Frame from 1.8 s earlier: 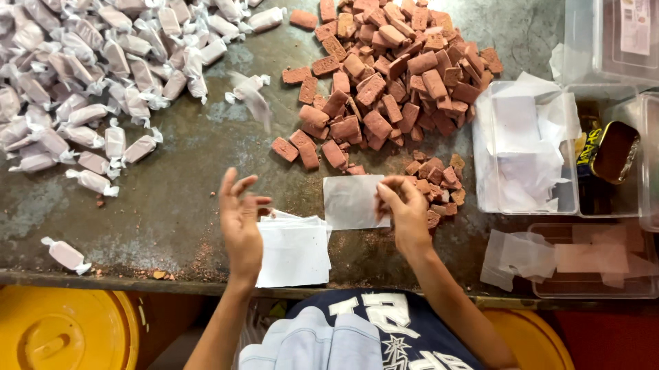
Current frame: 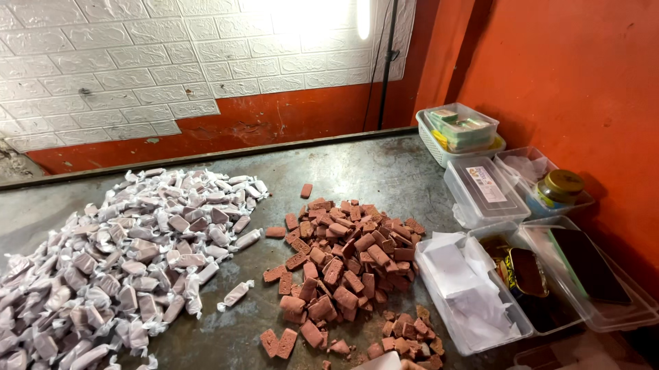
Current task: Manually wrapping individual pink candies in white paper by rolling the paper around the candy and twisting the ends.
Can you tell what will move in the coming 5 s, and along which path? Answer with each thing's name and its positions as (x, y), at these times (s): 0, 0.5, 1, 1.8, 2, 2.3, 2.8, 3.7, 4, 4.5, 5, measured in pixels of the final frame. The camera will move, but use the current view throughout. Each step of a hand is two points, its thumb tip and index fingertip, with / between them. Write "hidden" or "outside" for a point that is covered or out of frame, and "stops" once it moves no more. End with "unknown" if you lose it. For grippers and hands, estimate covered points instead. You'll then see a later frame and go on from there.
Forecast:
white wrapping paper sheet: hidden hidden outside (369, 339) (373, 345) outside outside outside outside hidden hidden
pink rectangular candy: hidden hidden outside (368, 343) (375, 347) outside outside outside outside hidden hidden

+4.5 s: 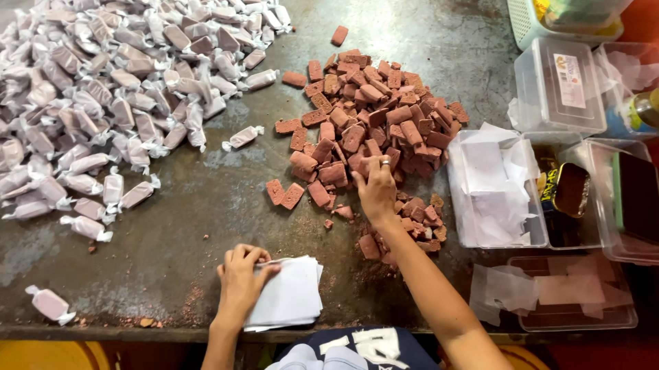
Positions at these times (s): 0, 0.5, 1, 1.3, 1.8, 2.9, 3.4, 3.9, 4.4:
white wrapping paper sheet: (288, 291) (310, 241) (310, 240) (342, 248) (357, 238) (373, 235) (366, 237) (373, 250) (367, 250)
pink rectangular candy: hidden (383, 192) (384, 230) (351, 244) (357, 243) (376, 237) (366, 238) (372, 249) (367, 249)
thin stack of white papers: hidden (309, 244) (308, 244) (290, 233) stops
left hand: (279, 266)/(270, 262) (307, 210)/(293, 214) (306, 225)/(293, 222) (347, 241)/(341, 224) (351, 236)/(342, 206) (338, 242)/(334, 204) (371, 245)/(348, 216) (362, 253)/(366, 242) (355, 247)/(352, 261)
right hand: (355, 174)/(363, 166) (383, 203)/(387, 190) (392, 240)/(392, 230) (363, 246)/(364, 235) (368, 244)/(371, 227) (387, 235)/(384, 232) (375, 250)/(390, 213) (386, 249)/(387, 246) (393, 242)/(397, 247)

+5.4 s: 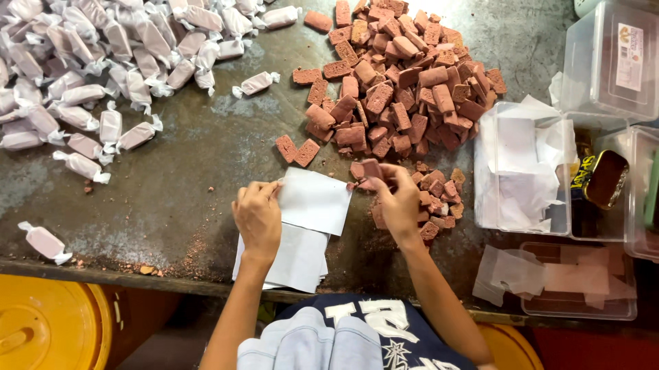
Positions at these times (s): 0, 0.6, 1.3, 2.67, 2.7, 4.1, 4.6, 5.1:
white wrapping paper sheet: (313, 200) (357, 208) (386, 215) (390, 202) (389, 202) (398, 221) (389, 237) hidden
pink rectangular candy: (372, 170) (363, 202) (386, 211) (391, 211) (391, 211) (398, 221) (389, 237) hidden
left hand: (277, 185)/(278, 187) (356, 208)/(343, 186) (382, 215)/(372, 178) (398, 212)/(387, 209) (395, 211)/(384, 208) (380, 231)/(384, 218) (378, 250)/(374, 252) (290, 198)/(278, 194)
right hand: (368, 182)/(375, 167) (364, 213)/(397, 170) (392, 214)/(390, 209) (386, 224)/(404, 228) (388, 223)/(408, 223) (412, 216)/(411, 219) (389, 217)/(394, 215) (304, 167)/(296, 148)

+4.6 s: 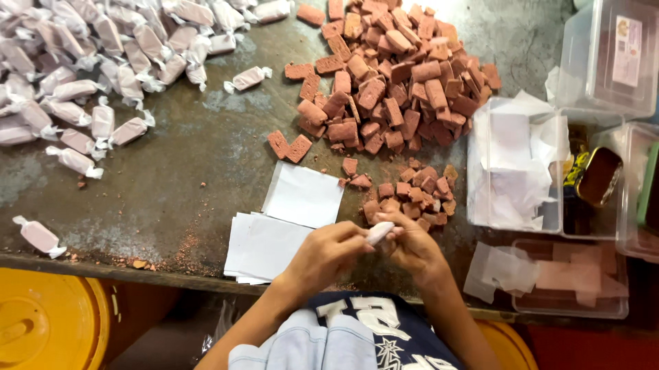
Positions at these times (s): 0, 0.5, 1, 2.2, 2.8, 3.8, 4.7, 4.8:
white wrapping paper sheet: hidden (304, 198) (309, 197) (378, 214) (387, 209) (382, 223) (377, 230) (367, 223)
pink rectangular candy: (299, 148) (289, 151) (354, 193) (380, 213) (384, 215) (380, 223) (374, 230) (364, 223)
left hand: (366, 245)/(363, 247) (283, 194)/(270, 189) (280, 193)/(287, 191) (371, 216)/(364, 181) (373, 226)/(374, 215) (379, 232)/(380, 218) (368, 240)/(354, 240) (350, 229)/(348, 232)
right hand: (380, 213)/(386, 210) (296, 162)/(288, 144) (362, 198)/(365, 192) (391, 220)/(395, 208) (395, 220)/(397, 210) (397, 223)/(399, 224) (385, 218)/(402, 217) (382, 213)/(395, 212)

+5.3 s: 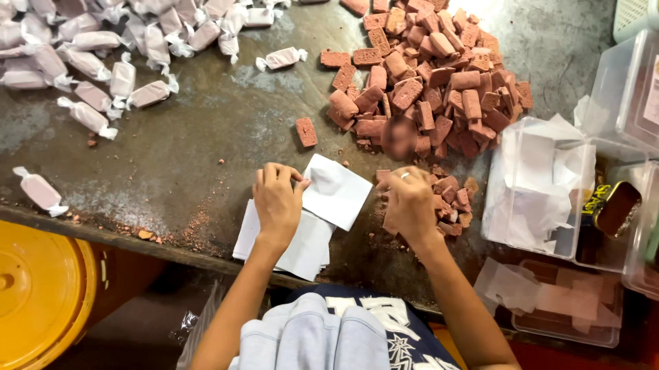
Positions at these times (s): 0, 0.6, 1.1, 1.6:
pink rectangular candy: (306, 132) (341, 136) (377, 215) (368, 210)
white wrapping paper sheet: (334, 189) (334, 189) (323, 179) (353, 208)
left hand: (308, 184)/(294, 181) (313, 184)/(294, 180) (299, 181)/(291, 181) (338, 203)/(323, 190)
right hand: (384, 178)/(375, 185) (335, 149)/(346, 144) (391, 215)/(390, 204) (385, 206)/(386, 203)

